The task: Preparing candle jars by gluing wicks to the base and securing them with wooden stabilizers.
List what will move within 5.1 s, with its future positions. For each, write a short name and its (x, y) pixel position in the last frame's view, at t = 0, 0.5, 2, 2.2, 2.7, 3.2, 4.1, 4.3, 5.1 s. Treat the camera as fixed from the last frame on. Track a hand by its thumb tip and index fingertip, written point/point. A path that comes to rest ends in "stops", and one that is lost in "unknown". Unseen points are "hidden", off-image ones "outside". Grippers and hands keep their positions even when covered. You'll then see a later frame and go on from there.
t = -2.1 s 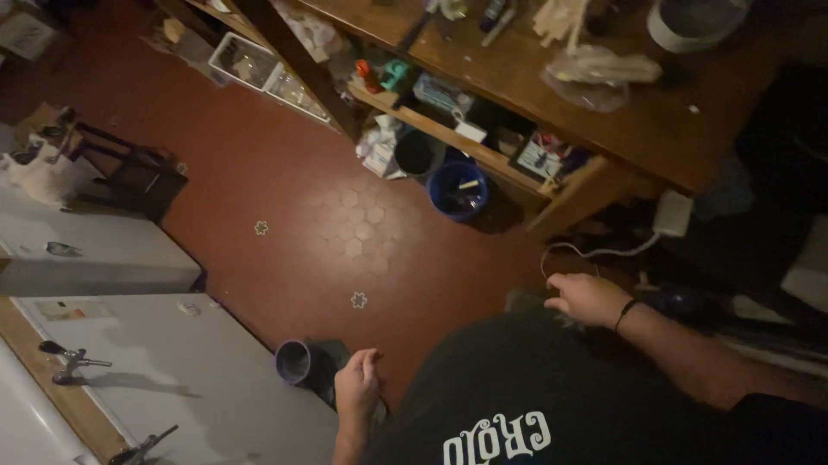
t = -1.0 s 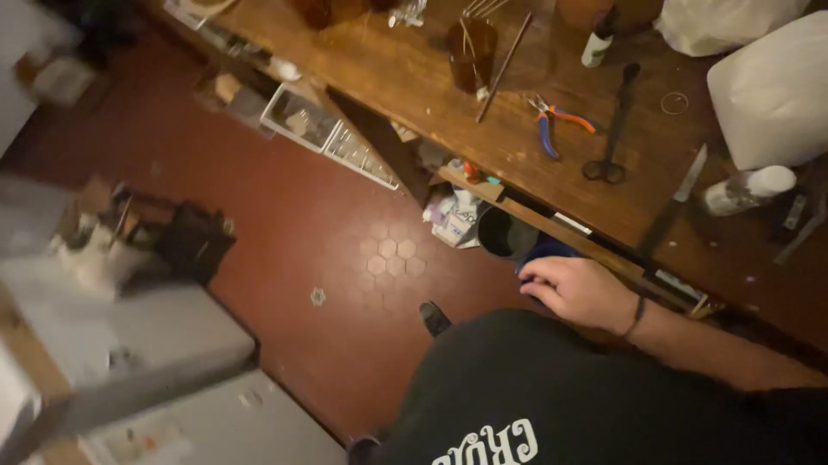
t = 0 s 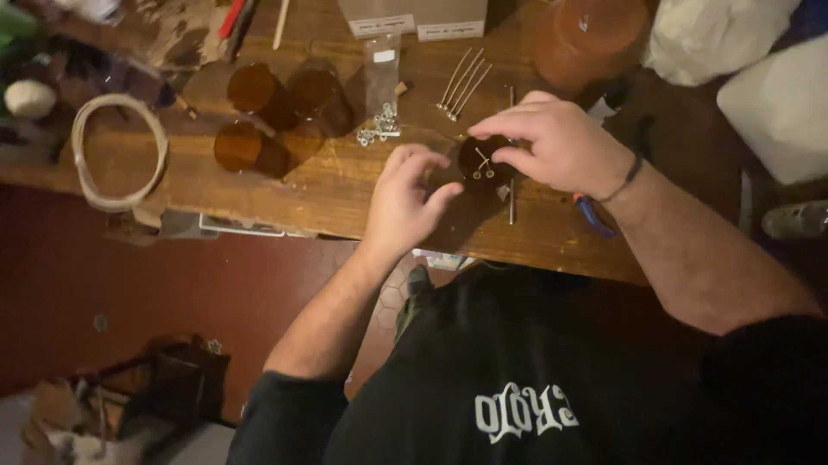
wooden stick with a hole: hidden hidden hidden hidden hidden outside outside outside (551, 156)
left hand: (463, 188)/(447, 165) (471, 178)/(467, 149) (418, 197)/(412, 196) (436, 238)/(424, 231) (603, 290)/(591, 282) (640, 296)/(624, 288) (637, 304)/(621, 294) (610, 296)/(589, 291) (472, 146)/(482, 133)
right hand: (492, 156)/(477, 133) (486, 165)/(482, 142) (604, 259)/(606, 252) (692, 295)/(695, 289) outside outside outside outside (566, 202)/(562, 197)

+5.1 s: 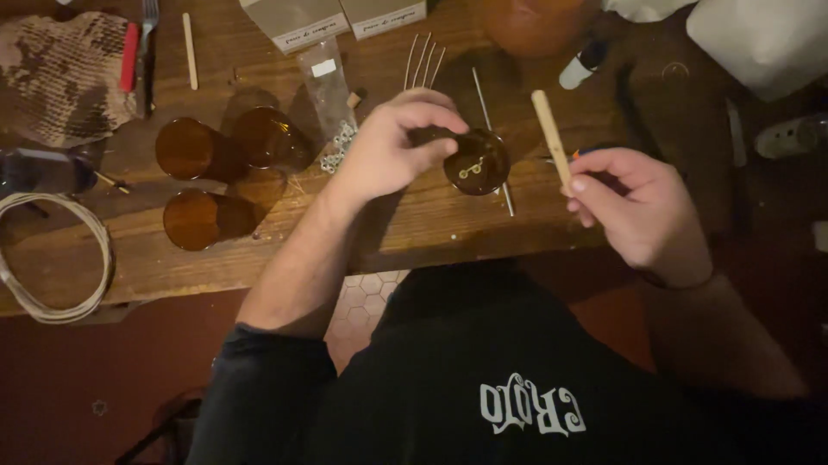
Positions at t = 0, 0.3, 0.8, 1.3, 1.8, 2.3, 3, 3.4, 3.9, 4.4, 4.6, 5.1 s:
wooden stick with a hole: (552, 142) (525, 145) (515, 153) (477, 165) (475, 169) (473, 171) (469, 166) (470, 168) (480, 168) stops
left hand: (455, 146)/(464, 131) (471, 161)/(488, 152) (468, 176)/(468, 159) (477, 179)/(472, 167) (478, 181)/(474, 166) (479, 184)/(475, 167) (453, 174)/(451, 130) (446, 158)/(443, 125) (445, 251)/(446, 230) (706, 272)/(680, 254) (745, 268)/(723, 256) (767, 259)/(749, 247)
right hand: (573, 182)/(566, 177) (549, 181)/(542, 179) (543, 186)/(535, 183) (513, 194)/(509, 183) (508, 192)/(507, 185) (518, 171)/(511, 165) (513, 186)/(502, 181) (518, 199)/(509, 191) (649, 242)/(644, 244) outside outside outside

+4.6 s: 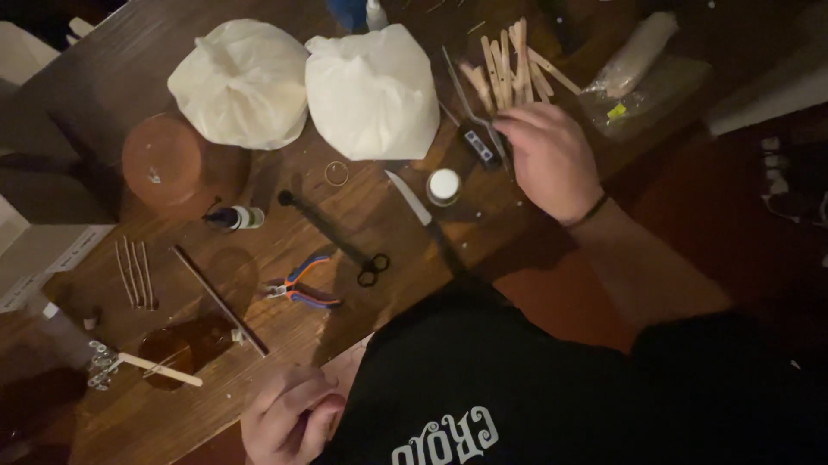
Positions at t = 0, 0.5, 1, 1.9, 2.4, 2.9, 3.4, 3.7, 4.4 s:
wooden stick with a hole: hidden hidden hidden hidden hidden hidden (248, 319) (238, 322) (231, 326)
left hand: (336, 404)/(333, 389) (369, 375)/(360, 364) (366, 393)/(359, 378) (344, 438)/(337, 428) outside (75, 399)/(76, 385) (144, 348)/(167, 352) (148, 346)/(178, 361) (153, 357)/(158, 370)
right hand: (510, 133)/(494, 124) (509, 132)/(528, 112) (535, 108)/(541, 117) (518, 123)/(534, 112) (545, 116)/(547, 113) unknown

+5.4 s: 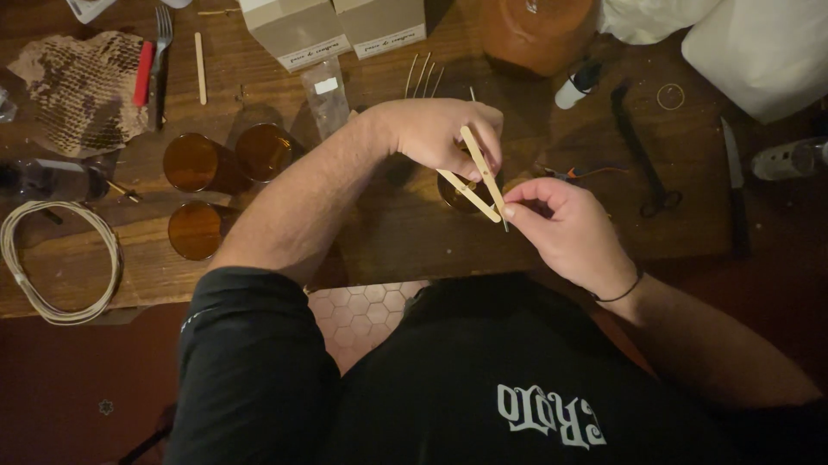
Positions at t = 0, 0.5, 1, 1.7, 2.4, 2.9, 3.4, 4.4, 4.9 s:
amber glass jar with wicks: (468, 186) (468, 186) (468, 186) (468, 186) (507, 165) (680, 128) (714, 127) stops
wooden stick with a hole: (468, 194) (468, 194) (468, 194) (468, 194) (520, 159) (704, 120) (723, 123) stops
wooden stick with a hole: (484, 171) (486, 172) (484, 169) (479, 172) (535, 148) (720, 118) (746, 123) stops
left hand: (478, 180)/(492, 174) (478, 181)/(496, 174) (451, 144)/(495, 101) (452, 226)/(419, 159) (524, 205)/(514, 129) (673, 167)/(703, 84) (667, 171)/(693, 88) (613, 272)/(620, 251) (474, 326)/(477, 318)
right hand: (507, 206)/(504, 197) (509, 208)/(507, 200) (507, 203)/(501, 204) (563, 241)/(556, 227) (673, 276)/(669, 262) (693, 284)/(688, 265) (747, 291)/(739, 277) (717, 287)/(707, 275) (651, 294)/(644, 287)

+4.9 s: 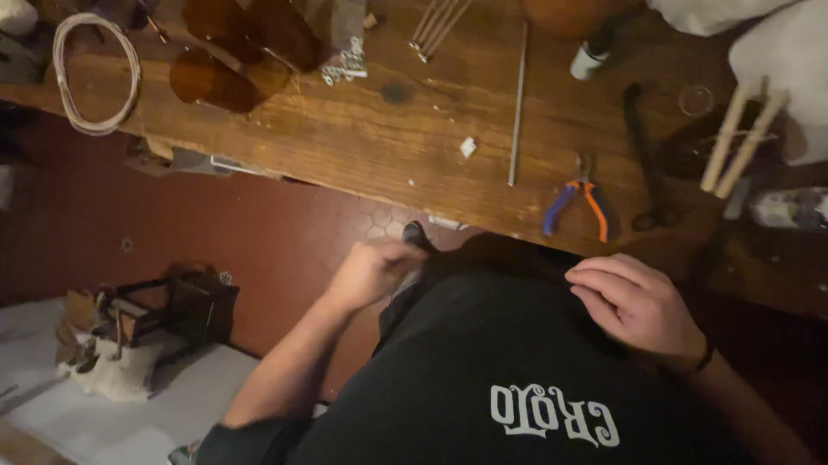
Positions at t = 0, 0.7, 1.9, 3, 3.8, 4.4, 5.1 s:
empty amber glass jar: (285, 32) (285, 32) (285, 32) (285, 32) (285, 32) (304, 74) (421, 119)
left hand: (412, 265)/(418, 260) (232, 247)/(241, 239) (460, 322)/(501, 271) (226, 189)/(248, 170) (244, 109)/(241, 102) (320, 85)/(275, 28) (428, 166)/(418, 69)
right hand: (574, 286)/(569, 277) (312, 237)/(318, 198) (469, 188)/(371, 170) (325, 113)/(330, 108) (440, 176)/(433, 186) (459, 223)/(462, 239) (448, 227)/(459, 240)

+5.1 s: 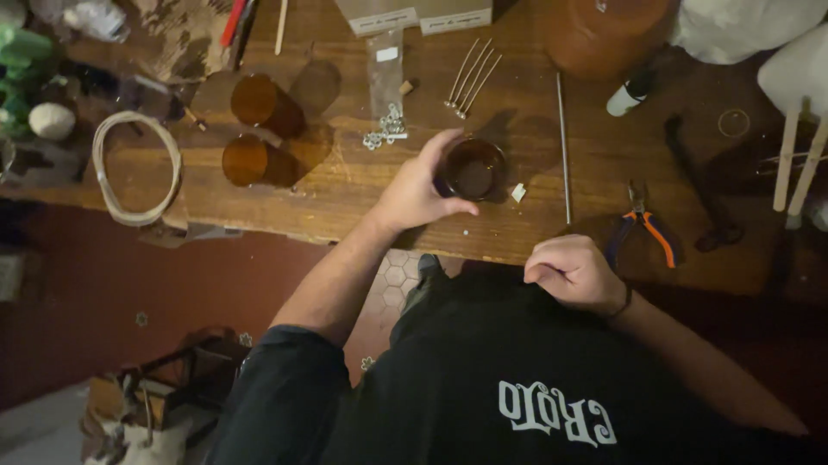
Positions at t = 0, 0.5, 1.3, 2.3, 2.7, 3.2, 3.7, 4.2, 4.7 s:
empty amber glass jar: (471, 169) (481, 154) stops
candle wick with metal tab: hidden hidden hidden hidden (466, 54) (406, 74) (394, 118) (437, 119) (471, 148)
thin metal straw: (564, 147) (564, 147) (564, 147) (564, 147) (562, 133) (570, 126) (516, 69) (549, 151) (549, 189)
left hand: (481, 212)/(461, 123) (387, 158)/(374, 121) (377, 144)/(377, 137) (442, 111)/(452, 113) (475, 63)/(473, 55) (418, 51)/(412, 46) (392, 104)/(379, 73) (425, 79)/(416, 30) (472, 110)/(455, 36)
right hand: (522, 273)/(529, 282) (509, 250)/(515, 265) (519, 244)/(516, 263) (509, 252)/(520, 266) (553, 164)/(564, 160) (561, 102)/(579, 71) (496, 37)/(493, 29) (519, 170)/(521, 161) (534, 202)/(533, 194)

